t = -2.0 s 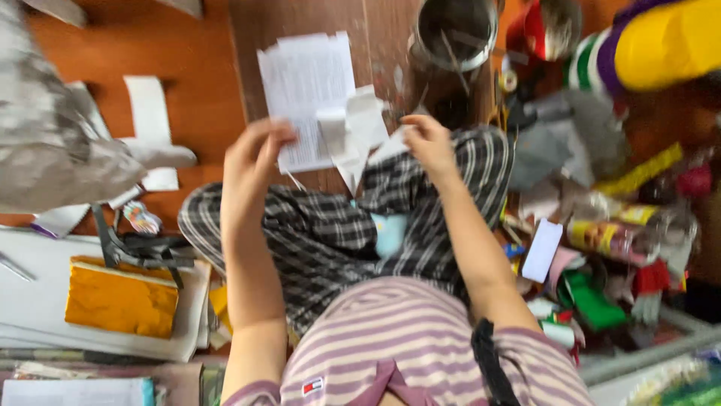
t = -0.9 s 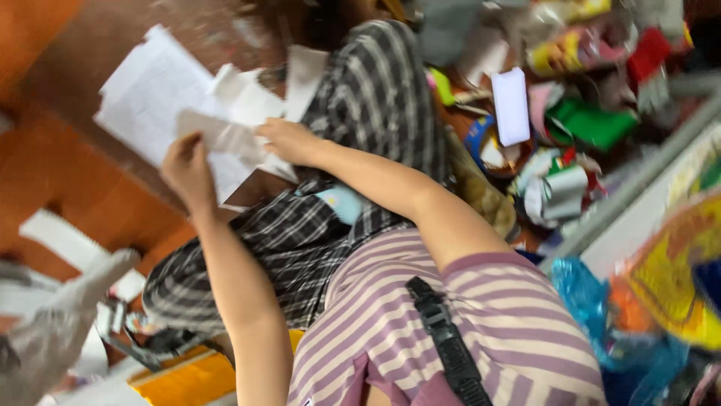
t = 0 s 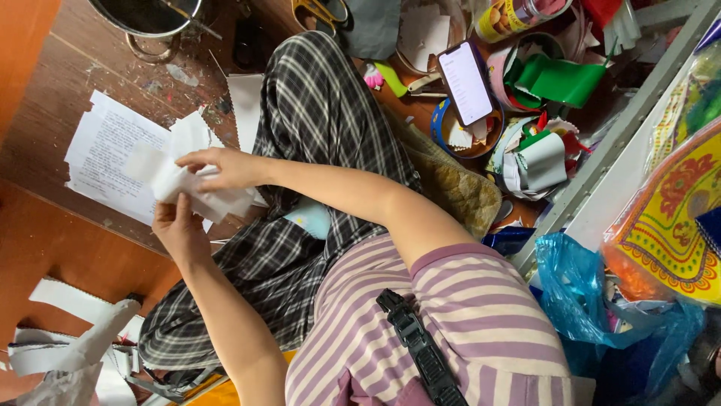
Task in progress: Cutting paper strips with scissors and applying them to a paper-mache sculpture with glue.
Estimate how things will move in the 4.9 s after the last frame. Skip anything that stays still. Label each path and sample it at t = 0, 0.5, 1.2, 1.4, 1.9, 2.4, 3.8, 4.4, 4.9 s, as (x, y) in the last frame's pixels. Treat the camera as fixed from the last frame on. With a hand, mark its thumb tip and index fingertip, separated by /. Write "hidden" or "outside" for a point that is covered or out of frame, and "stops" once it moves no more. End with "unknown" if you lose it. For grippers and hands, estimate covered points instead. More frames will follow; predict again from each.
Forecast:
white paper strip: (169, 178) (153, 193) (149, 182) (158, 174) (176, 175) (130, 197) (152, 171) (159, 181) (189, 156)
curled white paper strip: hidden hidden hidden hidden (221, 152) (227, 101) (248, 94) stops
wooden glue brush: hidden hidden hidden hidden hidden hidden (145, 37) (157, 192) (159, 193)
left hand: (184, 191)/(173, 184) (153, 199)/(142, 193) (165, 187)/(154, 181) (178, 187)/(164, 180) (203, 194)/(191, 187) (145, 208)/(129, 197) (183, 182)/(161, 174) (186, 180)/(178, 172) (223, 168)/(221, 166)
right hand: (200, 194)/(180, 175) (201, 177)/(192, 176) (192, 152)/(181, 145) (193, 149)/(184, 143) (206, 152)/(194, 132) (226, 117)/(191, 78) (210, 67)/(198, 46) (219, 170)/(194, 167) (235, 181)/(203, 174)

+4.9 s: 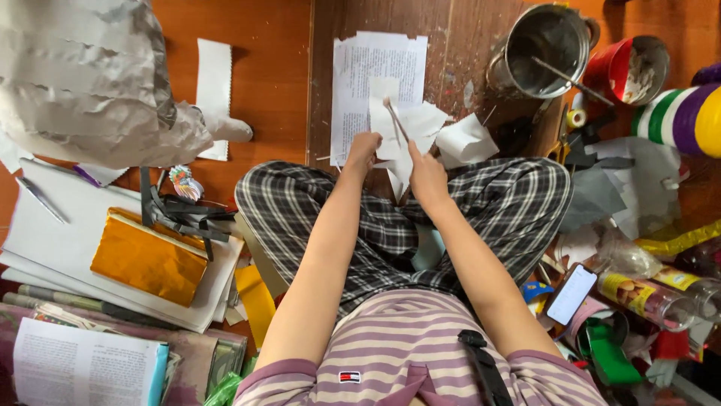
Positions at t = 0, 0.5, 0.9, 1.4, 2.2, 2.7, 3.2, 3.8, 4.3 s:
white paper strip: (384, 115) (380, 133) (370, 110) (387, 116) (388, 120) (410, 118) (394, 140) (414, 147) (429, 152)
wooden glue brush: (398, 124) (405, 157) (412, 184) (416, 143) (401, 127) (539, 67) (557, 83) stops
stack of white sheets topped with gold foil: (146, 259) (146, 259) (146, 259) (146, 259) (146, 259) (146, 259) (146, 259) (143, 270) (107, 269)
left hand: (380, 142)/(375, 138) (376, 127)/(373, 128) (359, 125)/(361, 127) (385, 128)/(381, 130) (392, 134)/(386, 138) (405, 116)/(404, 119) (332, 136)/(334, 113) (242, 250)/(219, 228) (205, 237)/(182, 213)
right hand: (420, 170)/(410, 143) (424, 210)/(416, 196) (425, 217)/(417, 201) (436, 180)/(429, 162) (411, 156)/(405, 129) (529, 111)/(540, 87) (414, 141)/(413, 140) (423, 137)/(423, 136) (438, 142)/(436, 141)

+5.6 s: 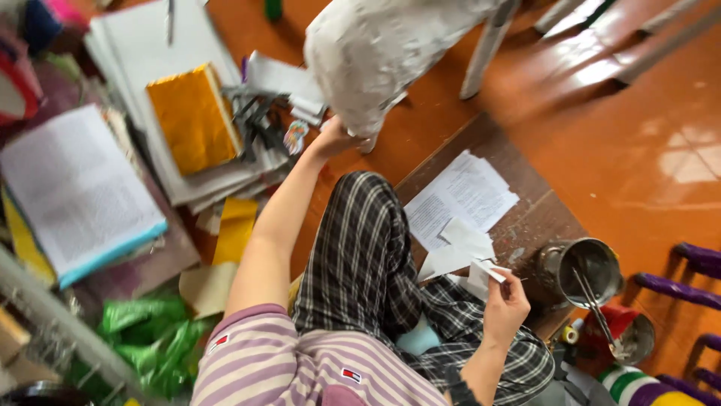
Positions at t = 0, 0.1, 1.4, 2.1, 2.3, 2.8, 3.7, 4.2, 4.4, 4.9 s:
white paper strip: (487, 272) (491, 275) (437, 175) outside outside outside hidden hidden hidden hidden
white paper strip: (467, 238) (467, 238) (467, 238) (467, 238) (467, 238) (467, 238) (467, 238) (467, 238) (459, 240) (457, 225)
white paper-mache horse sculpture: (383, 45) (386, 41) (371, 86) stops
left hand: (368, 140)/(361, 119) (372, 140)/(366, 119) (421, 163)/(442, 135) outside outside outside outside (438, 246)/(447, 235) (433, 233)/(448, 221) (439, 224)/(432, 226)
right hand: (493, 274)/(492, 270) (497, 282)/(497, 278) (443, 142)/(436, 148) outside outside outside (560, 23)/(533, 37) (451, 314)/(448, 318) (472, 309)/(471, 299) (575, 306)/(575, 305)

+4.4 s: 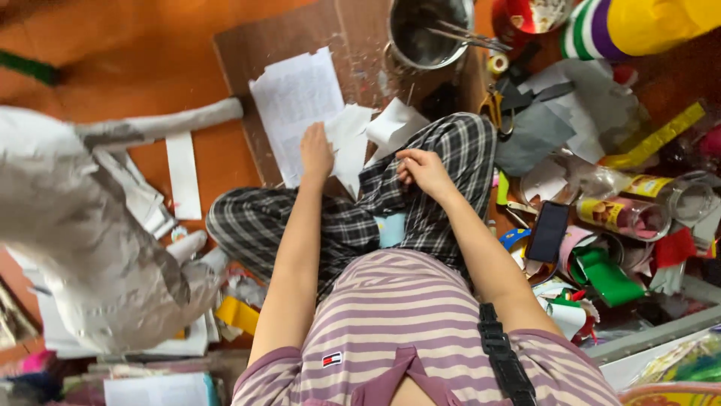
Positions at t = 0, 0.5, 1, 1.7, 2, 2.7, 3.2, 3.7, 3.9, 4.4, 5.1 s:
white paper strip: (347, 124) (325, 125) (318, 144) (371, 139) (336, 122) (329, 127) (330, 125) (327, 129) (330, 129) (339, 134) (189, 204)
wooden glue brush: (460, 38) (449, 34) (420, 73) (400, 52) (373, 34) (331, 116) (364, 176) (326, 120) (332, 115) (444, 30) (442, 59)
left hand: (330, 145)/(324, 125) (317, 142)/(316, 149) (302, 130)/(304, 144) (371, 104)/(375, 102) (344, 151)/(343, 138) (331, 143)/(331, 141) (330, 142)/(330, 144) (328, 143)/(328, 145) (331, 143)/(332, 142) (336, 138)/(340, 136) (157, 208)/(147, 199)
right hand: (403, 163)/(395, 158) (462, 49)/(461, 48) (433, 89)/(432, 72) (378, 107)/(386, 115) (367, 87)/(369, 81) (358, 149)/(344, 131) (382, 198)/(374, 188) (340, 151)/(332, 137) (345, 149)/(337, 132) (405, 76)/(417, 65) (189, 202)/(168, 186)

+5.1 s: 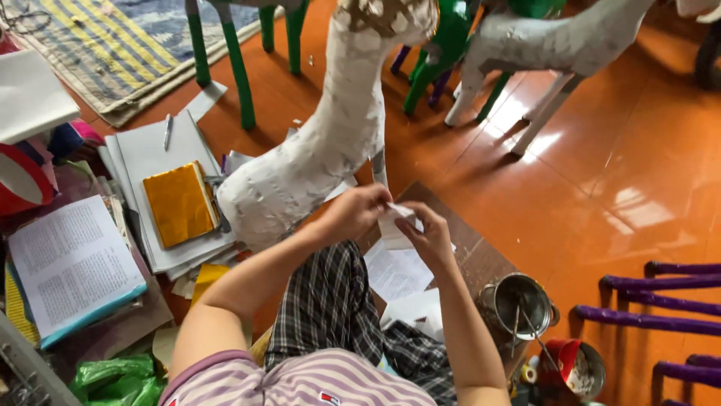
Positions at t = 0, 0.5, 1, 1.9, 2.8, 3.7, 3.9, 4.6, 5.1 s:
white paper strip: (397, 224) (347, 54) (364, 46) (364, 48) hidden hidden hidden hidden hidden
curled white paper strip: (464, 315) (464, 315) (464, 315) (464, 315) (464, 315) (470, 323) (452, 312) (462, 297) (436, 306)
flat white paper strip: (449, 293) (449, 293) (449, 293) (449, 293) (449, 293) (414, 290) (423, 293) (421, 288) (430, 282)
left hand: (387, 208)/(393, 202) (291, 13)/(293, 23) (339, 3)/(344, 17) outside (384, 226)/(406, 226) (395, 303)/(389, 291) (400, 304)/(400, 284) (402, 295)/(399, 286) (408, 308)/(411, 305)
right hand: (395, 223)/(401, 209) (401, 72)/(402, 61) (403, 56)/(392, 67) (403, 53)/(427, 34) (415, 327)/(411, 329) (437, 330)/(445, 326) (436, 322)/(441, 316) (452, 306)/(472, 297) (442, 314)/(454, 307)

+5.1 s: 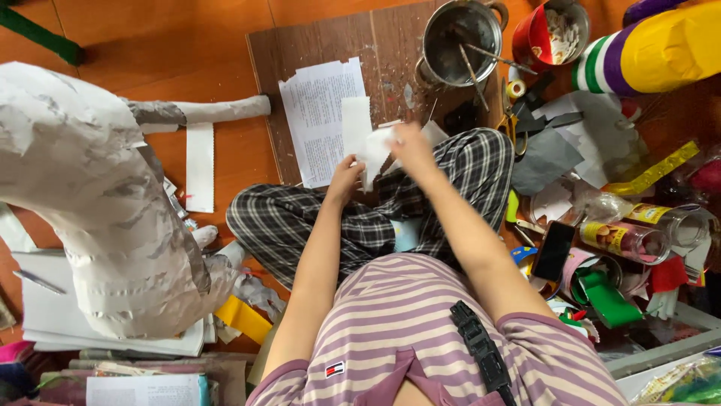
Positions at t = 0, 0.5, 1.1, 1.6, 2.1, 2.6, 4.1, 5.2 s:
curled white paper strip: (375, 150) (345, 107) (339, 131) (340, 130) (343, 128) (340, 125) (349, 136) (306, 122)
flat white paper strip: (356, 124) (361, 154) (359, 126) (360, 120) (363, 120) (362, 120) hidden (344, 185)
wooden glue brush: (473, 77) (439, 74) (360, 136) (344, 133) (382, 177) (377, 194) (352, 127) (468, 124)
left hand: (364, 164)/(364, 157) (342, 117)/(336, 96) (357, 161)/(346, 152) (357, 158)/(350, 157) (351, 156)/(350, 158) (347, 153)/(347, 155) (354, 160)/(350, 163) (320, 143)/(297, 114)
right hand: (388, 144)/(392, 126) (447, 118)/(447, 98) (392, 157)/(378, 145) (375, 164)/(360, 149) (405, 204)/(397, 195) (407, 216)/(397, 209) (383, 147)/(371, 135) (321, 125)/(318, 127)

